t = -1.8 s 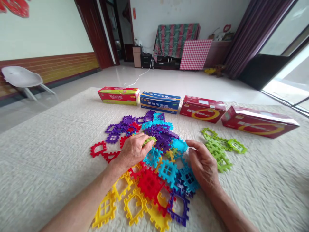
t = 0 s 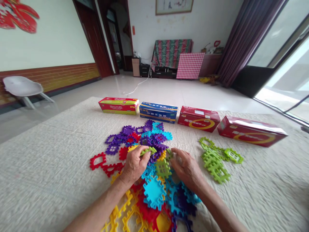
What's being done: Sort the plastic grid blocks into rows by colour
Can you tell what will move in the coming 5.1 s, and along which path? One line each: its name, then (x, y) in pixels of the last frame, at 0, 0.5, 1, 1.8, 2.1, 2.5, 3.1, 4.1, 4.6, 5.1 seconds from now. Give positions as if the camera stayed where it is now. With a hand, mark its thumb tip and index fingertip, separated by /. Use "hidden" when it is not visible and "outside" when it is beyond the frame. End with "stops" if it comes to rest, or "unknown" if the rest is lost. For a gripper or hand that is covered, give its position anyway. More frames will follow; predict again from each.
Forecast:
green window grid block: (148, 151) (158, 166) (167, 181) (175, 175) (176, 174) (176, 170) (182, 169) hidden hidden hidden
green open grid block: (169, 155) (170, 152) (183, 175) (182, 180) (185, 175) (188, 175) hidden hidden hidden hidden
heap of mixed-colour grid blocks: (151, 180) (156, 186) stops
left hand: (149, 151)/(150, 151) (153, 164)/(165, 156) (165, 176)/(169, 160) (175, 171)/(175, 161) (177, 172)/(175, 164) (177, 168)/(177, 154) (178, 171)/(178, 150) (149, 149)/(142, 138) (143, 149)/(141, 138) (141, 145)/(144, 137)
right hand: (172, 158)/(170, 151) (177, 151)/(174, 144) (191, 171)/(185, 165) (186, 175)/(179, 166) (187, 170)/(181, 165) (188, 172)/(178, 160) (181, 171)/(182, 154) (241, 161)/(246, 157) (183, 172)/(179, 163) (186, 174)/(181, 166)

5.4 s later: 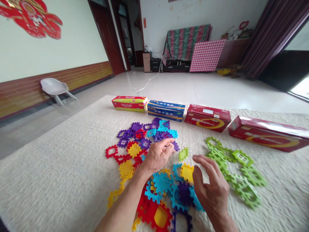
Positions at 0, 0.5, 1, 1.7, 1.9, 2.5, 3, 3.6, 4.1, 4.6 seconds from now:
heap of green grid blocks: (233, 170) (233, 170) (233, 170) (233, 170) (233, 170) (233, 170) (232, 168) (231, 170) (235, 179) (237, 177)
heap of mixed-colour grid blocks: (155, 175) (152, 173) (151, 175) (147, 170) stops
left hand: (170, 146)/(173, 140) (177, 173)/(182, 156) (171, 167)/(175, 151) (165, 167)/(171, 161) (173, 167)/(180, 161) (182, 163)/(189, 160) (217, 162)/(211, 150) (225, 166)/(216, 151) (215, 164)/(212, 151) (215, 164)/(215, 152)
right hand: (196, 167)/(191, 159) (184, 170)/(181, 158) (192, 164)/(188, 157) (192, 164)/(185, 160) (194, 165)/(186, 159) (187, 169)/(180, 159) (246, 167)/(245, 158) (229, 152)/(227, 143) (214, 151)/(210, 148) (238, 197)/(241, 167)

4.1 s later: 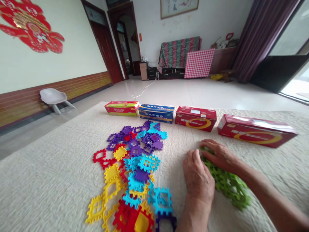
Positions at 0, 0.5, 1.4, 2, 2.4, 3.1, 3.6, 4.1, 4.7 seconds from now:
heap of green grid blocks: (224, 178) (226, 176) (218, 164) (220, 165) stops
heap of mixed-colour grid blocks: (134, 174) (134, 174) (134, 174) (131, 174) (128, 172) (131, 174) (130, 175) (135, 156) (135, 156)
left hand: (202, 163)/(200, 150) (201, 162)/(202, 151) (199, 157)/(203, 147) (140, 174)/(138, 160) (134, 166)/(137, 155) (129, 164)/(134, 156) (139, 169)/(144, 163) (184, 182)/(188, 168) (213, 164)/(210, 156)
right hand: (202, 150)/(199, 147) (228, 197)/(228, 164) (215, 183)/(217, 165) (155, 170)/(153, 164) (154, 169)/(151, 160) (156, 165)/(151, 153) (153, 173)/(149, 161) (229, 168)/(235, 154) (227, 183)/(226, 160)

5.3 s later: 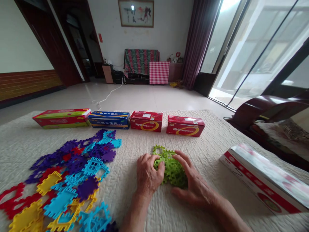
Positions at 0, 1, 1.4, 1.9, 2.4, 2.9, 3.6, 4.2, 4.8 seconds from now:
green frame grid block: hidden (192, 155) (192, 156) (184, 151) (183, 149) (181, 143) (178, 135) (176, 138) (179, 144)
left hand: (161, 162)/(160, 159) (160, 161)/(160, 159) (160, 161)/(160, 159) (159, 159)/(159, 158) (156, 157)/(158, 154) stops
right hand: (176, 187)/(173, 157) (196, 161)/(193, 149) (193, 163)/(190, 154) (190, 158)/(181, 152) (173, 162)/(168, 159) (174, 155)/(170, 152) (180, 152)/(179, 152) (178, 145)/(175, 141) (184, 143)/(187, 149)

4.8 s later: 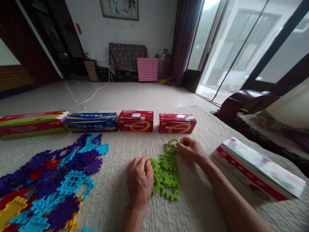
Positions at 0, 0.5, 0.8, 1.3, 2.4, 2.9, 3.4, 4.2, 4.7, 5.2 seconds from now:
green cut-out grid block: hidden hidden hidden hidden hidden (170, 163) (183, 157) (180, 143) (178, 143) (177, 144)
right hand: (178, 142)/(181, 147) (181, 154)/(168, 141) (177, 153)/(167, 142) (181, 155)/(169, 144) (180, 149)/(173, 141) (174, 170)/(166, 160) (185, 152)/(190, 162) (187, 151)/(179, 144) (184, 151)/(176, 144) (178, 152)/(172, 145)

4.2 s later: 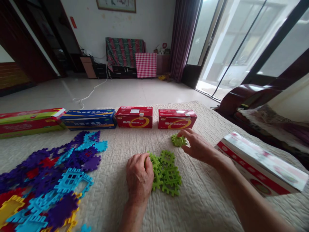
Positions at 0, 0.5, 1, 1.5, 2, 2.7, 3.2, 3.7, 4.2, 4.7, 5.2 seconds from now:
green window grid block: (167, 158) (167, 158) (167, 158) (167, 158) (175, 160) (177, 137) (176, 138) (176, 138) (176, 138) (176, 138) hidden
green four-pane grid block: (172, 176) (172, 176) (172, 176) (172, 176) (172, 176) (172, 176) (172, 176) (171, 172) (177, 163) (177, 164) (178, 136)
right hand: (187, 147)/(179, 140) (183, 146)/(176, 140) (178, 148)/(172, 141) (171, 164)/(164, 154) (184, 166)/(170, 155) (182, 142)/(176, 132) (177, 152)/(171, 147) (176, 177)/(167, 171) (178, 165)/(177, 157) (185, 171)/(178, 162) (186, 143)/(179, 134)

